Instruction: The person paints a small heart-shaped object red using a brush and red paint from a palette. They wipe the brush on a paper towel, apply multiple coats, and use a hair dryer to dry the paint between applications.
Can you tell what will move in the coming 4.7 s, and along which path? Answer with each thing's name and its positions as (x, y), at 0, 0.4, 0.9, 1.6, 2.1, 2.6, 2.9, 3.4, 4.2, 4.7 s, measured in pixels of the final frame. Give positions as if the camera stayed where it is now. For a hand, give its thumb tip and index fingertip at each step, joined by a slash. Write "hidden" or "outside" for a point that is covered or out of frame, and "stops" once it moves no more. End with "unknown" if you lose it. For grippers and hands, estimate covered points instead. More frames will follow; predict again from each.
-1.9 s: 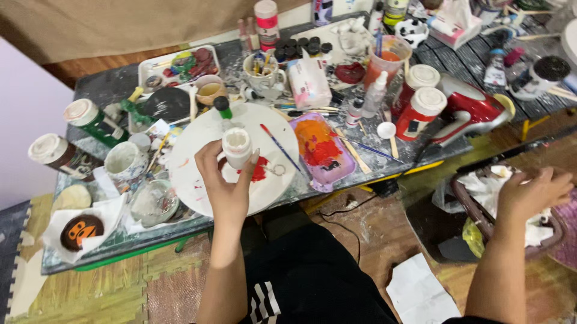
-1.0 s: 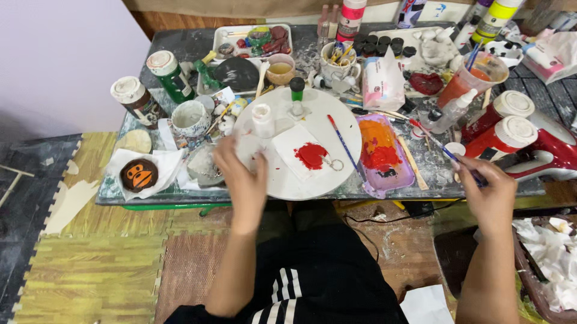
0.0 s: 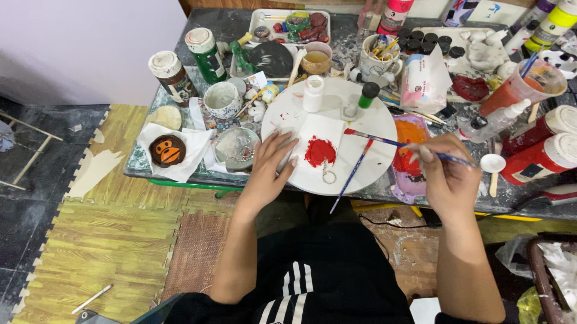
long blue paintbrush: (408, 147) (378, 120) (374, 140) (346, 150) (326, 143) (299, 128) (297, 126) (299, 116) (276, 109) (285, 105)
left hand: (294, 163)/(297, 142) (286, 154)/(296, 134) (285, 150)/(296, 130) (275, 150)/(285, 131) (266, 152)/(276, 132) (260, 132)/(265, 117) (256, 131)/(264, 116) (254, 127)/(261, 111) (247, 126)/(255, 109) (246, 124)/(253, 108)
right hand: (427, 148)/(419, 153) (393, 110)/(389, 118) (393, 137)/(392, 140) (368, 144)/(365, 149) (356, 140)/(353, 150) (335, 131)/(330, 134) (333, 125)/(328, 137) (337, 112)/(333, 125) (316, 115)/(315, 123) (327, 107)/(324, 118)

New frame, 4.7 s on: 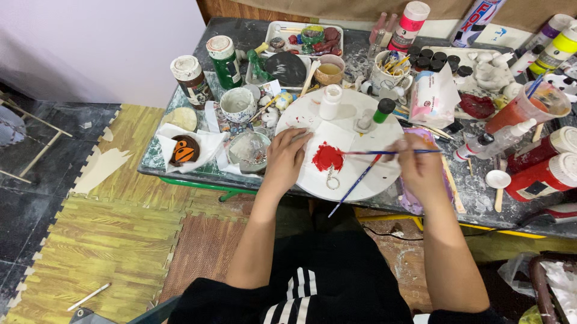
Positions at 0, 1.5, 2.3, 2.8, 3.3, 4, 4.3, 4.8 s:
long blue paintbrush: (389, 152) (403, 146) (367, 135) (365, 135) (386, 127) (406, 133) (410, 144) (401, 166)
red heart keychain: (328, 158) (328, 158) (328, 158) (328, 158) (328, 158) (312, 149) (315, 152) (309, 155)
left hand: (302, 152)/(311, 136) (298, 146)/(306, 130) (295, 145)/(305, 129) (294, 144)/(303, 128) (298, 154)/(301, 137) (312, 177)/(311, 168) (313, 158)/(310, 151) (316, 147)/(317, 136)
right hand: (398, 142)/(390, 152) (422, 133)/(415, 144) (373, 123)/(373, 132) (372, 121)/(369, 130) (402, 110)/(396, 122) (439, 120)/(425, 130) (448, 130)/(430, 141) (429, 154)/(422, 166)

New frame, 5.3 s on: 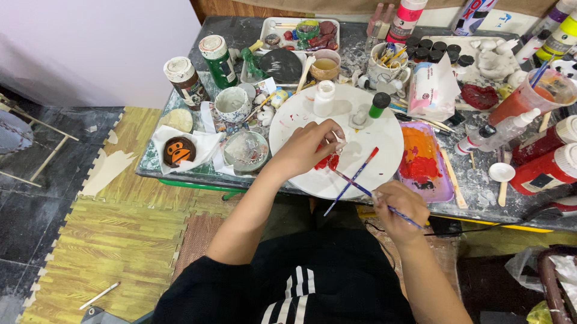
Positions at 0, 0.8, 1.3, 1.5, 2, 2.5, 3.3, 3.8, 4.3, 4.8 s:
long blue paintbrush: (377, 198) (360, 202) (361, 199) (362, 198) (361, 198) (385, 198) (381, 185) (381, 189) (385, 182) (379, 177)
left hand: (338, 147)/(338, 137) (338, 146)/(338, 135) (338, 145)/(338, 134) (337, 145)/(337, 134) (336, 145)/(336, 134) (334, 145)/(335, 135) (321, 192)/(320, 183) (319, 190)/(317, 179) (318, 187)/(316, 175) (315, 187)/(315, 176)
right hand: (375, 192)/(386, 201) (360, 199)/(374, 208) (362, 196)/(373, 205) (362, 195)/(372, 203) (361, 196)/(371, 203) (401, 189)/(399, 203) (388, 177)/(391, 183) (385, 179)/(388, 186) (387, 173)/(390, 181) (382, 170)/(387, 177)

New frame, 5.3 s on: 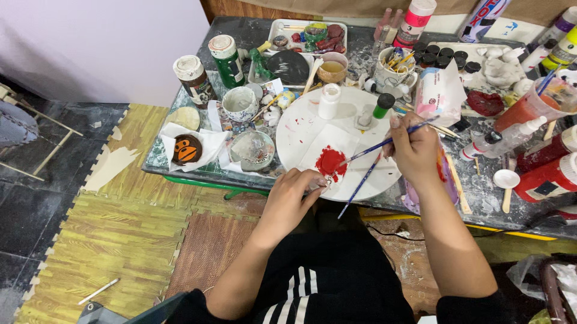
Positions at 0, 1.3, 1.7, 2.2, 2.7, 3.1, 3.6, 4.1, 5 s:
long blue paintbrush: (387, 141) (378, 143) (369, 146) (367, 151) (367, 147) (367, 151) (396, 171) (386, 190) (379, 173)
left hand: (322, 190)/(320, 181) (315, 193)/(313, 181) (322, 195)/(318, 186) (319, 196)/(316, 186) (320, 195)/(316, 186) (320, 194)/(316, 186) (321, 166)/(318, 156) (327, 154)/(321, 141) (327, 142)/(322, 128)
right hand: (393, 120)/(398, 138) (380, 122)/(387, 141) (373, 126)/(380, 143) (367, 137)/(371, 147) (370, 131)/(376, 143) (367, 136)/(370, 143) (406, 156)/(402, 162) (392, 181)/(397, 188) (387, 162)/(387, 168)

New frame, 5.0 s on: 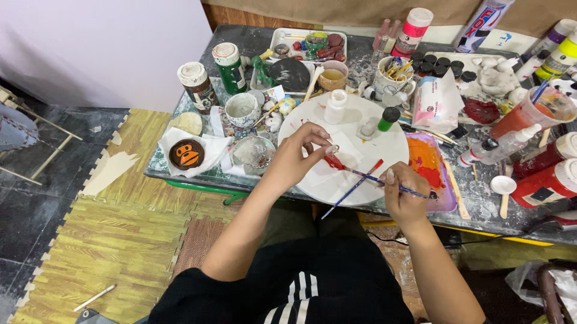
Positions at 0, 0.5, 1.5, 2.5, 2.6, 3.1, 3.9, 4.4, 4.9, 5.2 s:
long blue paintbrush: (380, 181) (367, 191) (345, 199) (338, 199) (338, 200) (354, 195) (358, 195) (360, 189) (376, 191) (389, 171)
red heart keychain: (333, 161) (329, 158) (326, 166) (334, 135) (336, 134) (341, 125) (327, 134) (323, 135) (322, 145) (320, 148)
paint-stained paper towel: (336, 167) (336, 167) (336, 167) (330, 158) (330, 158) (333, 160) (334, 163) (321, 165) (314, 196) (316, 194)
left hand: (329, 150)/(324, 136) (324, 145)/(317, 135) (322, 153)/(316, 140) (341, 113)/(332, 98) (342, 109)/(335, 94) (346, 100)/(340, 84) (333, 117)/(324, 103) (327, 120)/(319, 104) (324, 130)/(316, 116) (322, 129)/(315, 115)
right hand: (389, 170)/(388, 176) (367, 190)/(378, 195) (343, 200)/(351, 204) (340, 205)/(347, 205) (340, 205)/(347, 205) (356, 194)/(359, 196) (360, 207)/(358, 198) (364, 199)/(363, 195) (403, 178)/(397, 187) (414, 168)/(415, 172)

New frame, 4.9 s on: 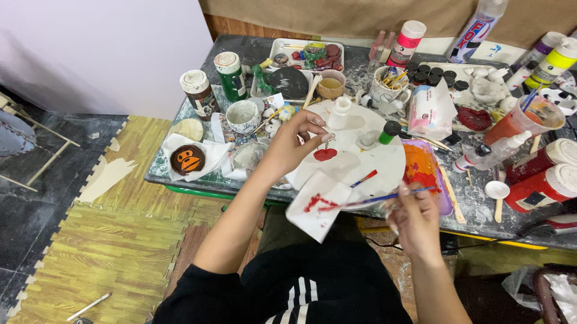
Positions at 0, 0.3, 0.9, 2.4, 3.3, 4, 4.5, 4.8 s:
long blue paintbrush: (379, 199) (391, 179) (373, 178) (400, 184) (380, 185) (377, 185) (377, 183) (375, 172)
red heart keychain: (325, 154) (323, 157) (313, 150) (333, 161) (325, 165) (323, 165) (319, 171) (321, 171)
paint-stained paper towel: (318, 205) (321, 203) (319, 197) (327, 180) stops
left hand: (327, 139)/(319, 125) (325, 138)/(318, 125) (309, 131)/(301, 121) (336, 146)/(329, 133) (322, 152)/(317, 138) (317, 153)/(311, 140) (304, 172)/(297, 160) (301, 179)/(296, 168)
right hand: (404, 187)/(399, 195) (416, 177)/(417, 180) (385, 180)/(386, 178) (419, 189)/(425, 192) (399, 189)/(405, 191) (390, 186)/(394, 187) (390, 181)/(395, 184) (384, 165)/(389, 171)

